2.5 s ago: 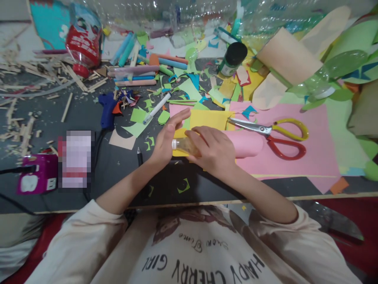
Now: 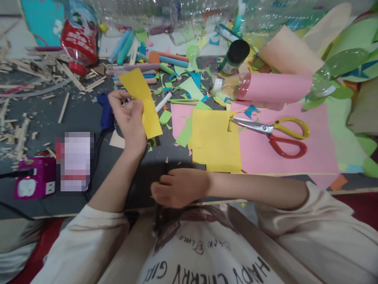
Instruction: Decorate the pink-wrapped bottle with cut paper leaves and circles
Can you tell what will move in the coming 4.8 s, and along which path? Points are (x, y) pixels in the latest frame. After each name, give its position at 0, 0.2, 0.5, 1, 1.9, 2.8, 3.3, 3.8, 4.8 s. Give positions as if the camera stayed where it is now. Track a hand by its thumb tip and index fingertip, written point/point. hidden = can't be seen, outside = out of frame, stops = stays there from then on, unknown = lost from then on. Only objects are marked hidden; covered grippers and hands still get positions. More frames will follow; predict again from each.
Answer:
small yellow paper strip: (144, 103) (177, 121) (190, 135) (192, 134) (192, 134) (199, 133) (205, 131) (192, 131) (193, 131)
black pen: (161, 197) (222, 174) (238, 114) (231, 119) (207, 135) (215, 159) (219, 160) (205, 155) (227, 121)
large notched yellow paper sheet: (216, 141) (216, 141) (216, 141) (216, 141) (216, 141) (225, 158) stops
left hand: (139, 97)/(128, 97) (177, 118)/(163, 115) (186, 131)/(179, 124) (196, 149)/(194, 123) (192, 143)/(185, 116) (178, 128)/(185, 114) (191, 143)/(191, 133) (179, 127)/(184, 121) (199, 150)/(192, 118)
right hand: (157, 195)/(159, 194) (197, 168)/(204, 171) (235, 103)/(217, 114) (213, 112)/(206, 119) (195, 130)/(190, 120) (202, 152)/(193, 145) (209, 156)/(201, 146) (193, 151)/(186, 143) (203, 115)/(208, 125)

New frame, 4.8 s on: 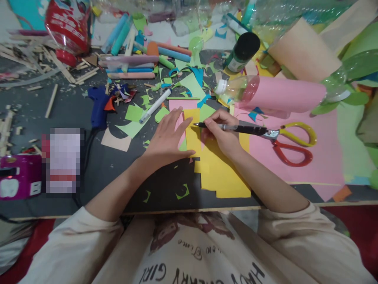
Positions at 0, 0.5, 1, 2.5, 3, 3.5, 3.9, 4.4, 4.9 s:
black pen: (231, 128) (223, 132) (220, 133) (227, 129) (220, 133) (221, 132) (228, 128) (230, 126) (233, 124)
right hand: (204, 118)/(209, 128) (195, 123)/(204, 134) (195, 127)/(201, 135) (200, 123)/(206, 133) (196, 126)/(202, 135) (197, 126)/(204, 134) (201, 121)/(207, 131) (203, 121)/(211, 131) (207, 119)/(214, 131)

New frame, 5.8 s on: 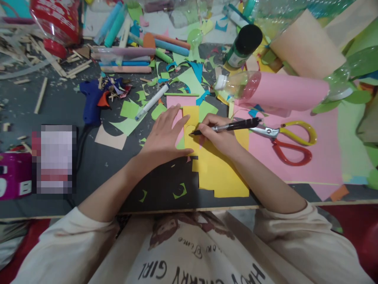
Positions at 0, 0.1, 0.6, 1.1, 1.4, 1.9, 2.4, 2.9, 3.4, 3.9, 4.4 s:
small yellow paper strip: (191, 131) (191, 131) (191, 131) (191, 131) (191, 131) (191, 131) (191, 131) (191, 131) (191, 131) (191, 131) (176, 115)
black pen: (226, 127) (222, 129) (228, 124) (234, 121) (226, 125) (233, 122) (230, 124) (233, 124) (233, 124) (240, 124) (233, 123)
right hand: (197, 125)/(205, 135) (194, 127)/(204, 137) (200, 125)/(208, 134) (206, 122)/(211, 132) (200, 127)/(208, 135) (205, 124)/(213, 133) (204, 126)/(212, 134) (207, 124)/(215, 133) (207, 122)/(216, 131) (215, 110)/(214, 123) (212, 107)/(210, 107)

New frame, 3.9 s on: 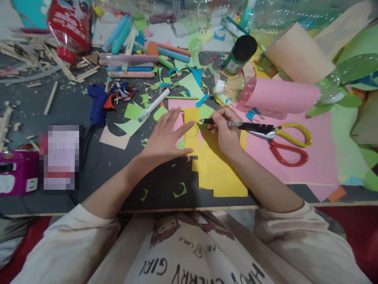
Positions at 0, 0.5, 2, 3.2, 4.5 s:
small yellow paper strip: (191, 132) (177, 116) (178, 116) (154, 97) (188, 129)
black pen: (237, 125) (232, 124) (187, 143) (184, 145) (232, 123)
left hand: (193, 151)/(193, 122) (184, 131)/(177, 103) (177, 126)/(173, 97) (153, 100)/(149, 121) (190, 144)/(186, 121)
right hand: (214, 111)/(213, 124) (211, 109)/(209, 108) (202, 129)/(190, 128) (186, 136)/(185, 135) (210, 112)/(201, 120)

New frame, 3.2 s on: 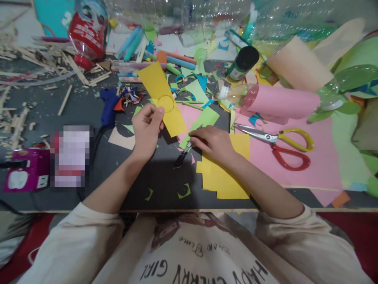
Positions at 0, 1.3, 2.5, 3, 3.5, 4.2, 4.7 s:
small yellow paper strip: (164, 101) (192, 131) stops
black pen: (188, 147) (236, 127) (222, 140) (222, 138) (220, 140) (223, 137) (220, 140)
left hand: (163, 104)/(157, 123) (194, 147)/(191, 124) (192, 144)/(192, 125) (192, 144)/(192, 125) (193, 148)/(193, 125) (189, 142)/(192, 125) (186, 135)/(191, 125)
right hand: (191, 138)/(189, 138) (215, 116)/(206, 123) (195, 133)/(204, 142) (194, 134)/(203, 143) (195, 135)/(203, 142) (194, 135)/(202, 142) (194, 138)/(201, 144)

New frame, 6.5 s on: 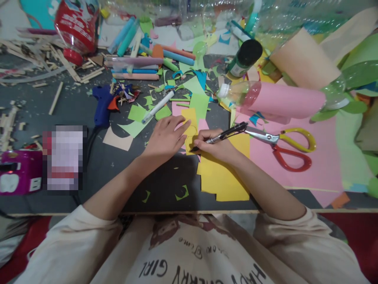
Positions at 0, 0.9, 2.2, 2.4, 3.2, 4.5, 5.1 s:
black pen: (220, 138) (239, 129) (231, 132) (235, 128) (230, 131) (231, 133) (229, 136)
left hand: (185, 135)/(190, 125) (193, 146)/(191, 124) (192, 146)/(188, 122) (192, 146)/(189, 121) (190, 143)/(186, 119) stops
right hand: (193, 143)/(202, 150) (207, 122)/(209, 132) (201, 129)/(204, 141) (203, 127)/(210, 138) (201, 128)/(203, 138) (201, 134)/(210, 144) (198, 139)/(209, 148)

